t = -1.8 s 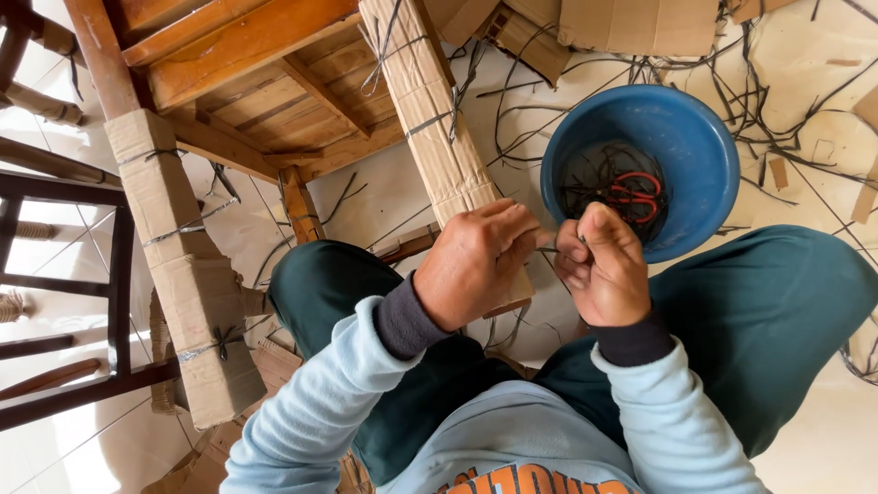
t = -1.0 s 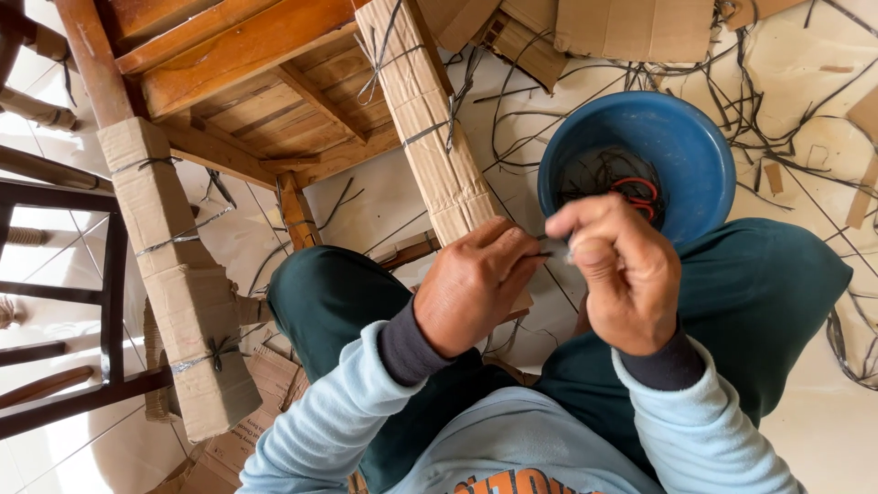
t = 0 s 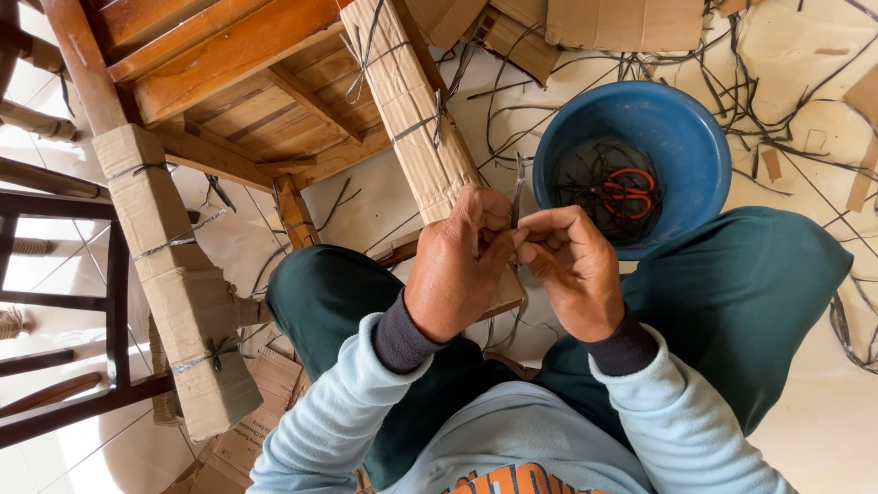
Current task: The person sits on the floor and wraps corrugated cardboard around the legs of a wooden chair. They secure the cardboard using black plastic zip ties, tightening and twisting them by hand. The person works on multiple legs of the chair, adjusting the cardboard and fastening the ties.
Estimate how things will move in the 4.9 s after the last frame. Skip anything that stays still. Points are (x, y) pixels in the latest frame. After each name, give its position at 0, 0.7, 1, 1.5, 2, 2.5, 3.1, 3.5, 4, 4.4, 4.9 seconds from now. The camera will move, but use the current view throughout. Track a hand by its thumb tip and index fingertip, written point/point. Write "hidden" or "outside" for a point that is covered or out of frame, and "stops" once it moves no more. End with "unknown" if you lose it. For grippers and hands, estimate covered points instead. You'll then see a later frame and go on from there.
black plastic tie: (514, 231) (512, 238) (498, 233) (503, 243) (508, 246) (508, 246) (505, 252) (492, 255) (500, 249) stops
left hand: (508, 232)/(502, 214) (500, 254)/(508, 190) (499, 254)/(497, 202) (496, 244)/(506, 207) (490, 243)/(500, 247) (502, 248)/(496, 245) (493, 252)/(493, 254) (483, 265)/(474, 263) (494, 267)/(476, 261) (496, 262)/(487, 260) (486, 264)/(477, 265)
right hand: (525, 245)/(527, 227) (516, 230)/(529, 223) (515, 238)/(510, 232) (517, 243)/(512, 244) (518, 240)/(508, 247) (514, 240)/(510, 250) (513, 236)/(514, 253) (503, 237)/(504, 259) (530, 232)/(525, 255) (530, 219)/(520, 228) (520, 224)/(511, 233)

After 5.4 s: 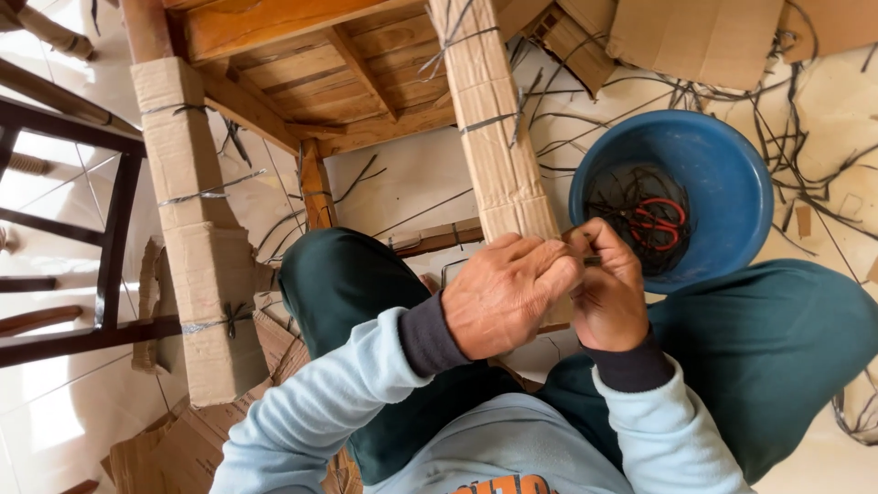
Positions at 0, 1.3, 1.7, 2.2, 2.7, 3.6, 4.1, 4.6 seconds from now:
wooden chair with cardboard-wrapped legs: (336, 89) (336, 89) (336, 89) (336, 89) (336, 89) (334, 105) (343, 111) (344, 112)
black plastic tie: (579, 261) (551, 278) stops
left hand: (569, 279)/(560, 282) (469, 247)/(472, 230) (502, 245)/(496, 220) (462, 230)/(457, 202) (237, 303)/(184, 283) (238, 293)/(162, 258) (238, 288)/(162, 259) (231, 286)/(157, 259)
right hand: (561, 255)/(570, 258) (503, 255)/(488, 265) (505, 257)/(490, 251) (551, 229)/(547, 225) (574, 208)/(566, 201) unknown

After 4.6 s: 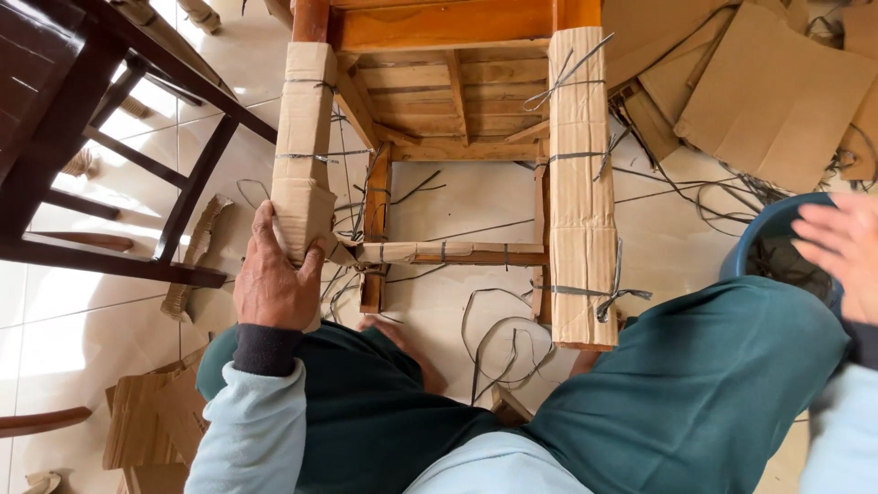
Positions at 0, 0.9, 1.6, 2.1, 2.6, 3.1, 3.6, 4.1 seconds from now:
wooden chair with cardboard-wrapped legs: (446, 123) (450, 130) (461, 128) (486, 118) (489, 108) (475, 101) (496, 75) (508, 79)
left hand: (319, 242)/(265, 202) (308, 239)/(259, 209) (319, 260)/(276, 233) (343, 257)/(308, 228) (324, 259)/(298, 230) (302, 256)/(287, 227) (309, 253)/(295, 224) (315, 247)/(296, 218)
right hand: (851, 216)/(833, 203) (559, 94)/(552, 103) (573, 100)/(568, 118) (654, 47)/(592, 80) (616, 76)/(591, 37) (582, 76)/(552, 23) (612, 40)/outside (711, 169)/(701, 182)

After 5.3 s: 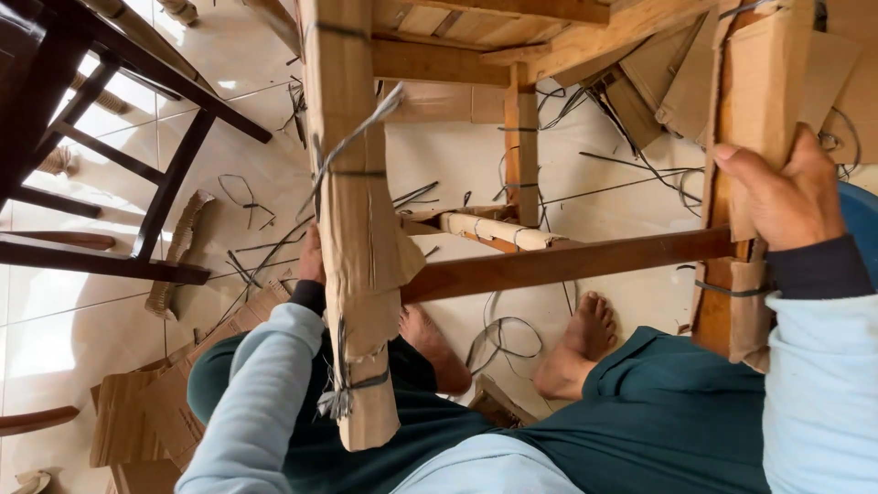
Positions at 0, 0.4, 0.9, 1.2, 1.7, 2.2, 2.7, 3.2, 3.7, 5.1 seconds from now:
wooden chair with cardboard-wrapped legs: (528, 75) (522, 62) (515, 53) (514, 63) (485, 90) (461, 73) (467, 79) (477, 75) (480, 80) (516, 75)
left hand: (327, 233)/(317, 217) (349, 232)/(346, 209) (347, 221)/(347, 209) (326, 209)/(324, 203) (333, 341)/(268, 272) (358, 328)/(312, 274) (375, 313)/(328, 273) (380, 307)/(344, 277) (370, 311)/(343, 281) (422, 259)/(380, 231)
right hand: (719, 151)/(749, 137) (726, 155)/(770, 135) (707, 171)/(755, 159) (689, 190)/(740, 186) (682, 204)/(731, 200) (672, 213)/(733, 213) (662, 216)/(730, 178) (703, 123)/(708, 103) (709, 141)/(705, 144) (821, 74)/(817, 137)

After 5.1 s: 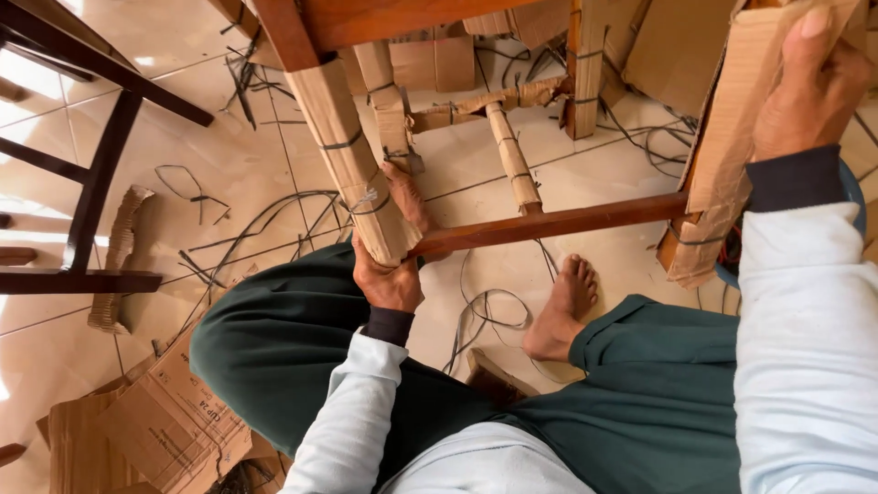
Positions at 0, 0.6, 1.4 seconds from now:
right hand: (812, 20)/(801, 87) (780, 53)/(759, 106) (796, 68)/(770, 76)

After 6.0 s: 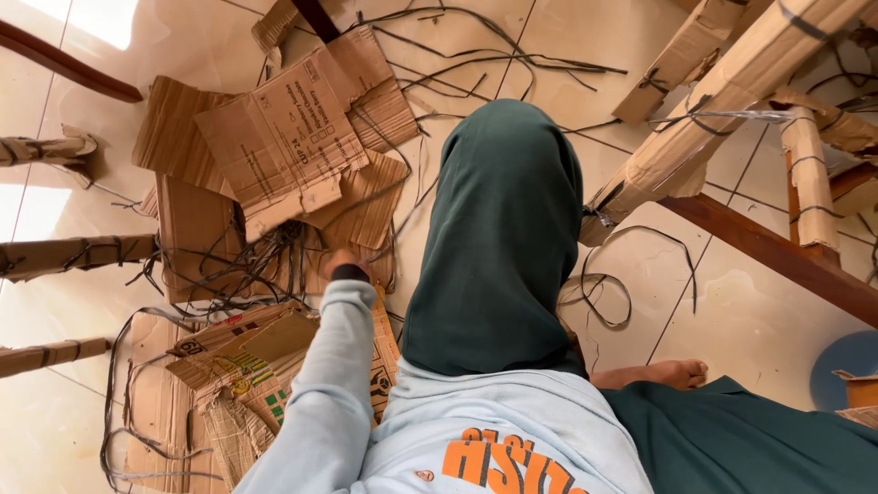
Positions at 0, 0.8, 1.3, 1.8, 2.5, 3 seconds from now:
left hand: (357, 252)/(349, 251) (435, 105)/(434, 88) (800, 129)/(767, 30) (794, 109)/(740, 90) (751, 137)/(729, 56) (764, 293)/(794, 246)

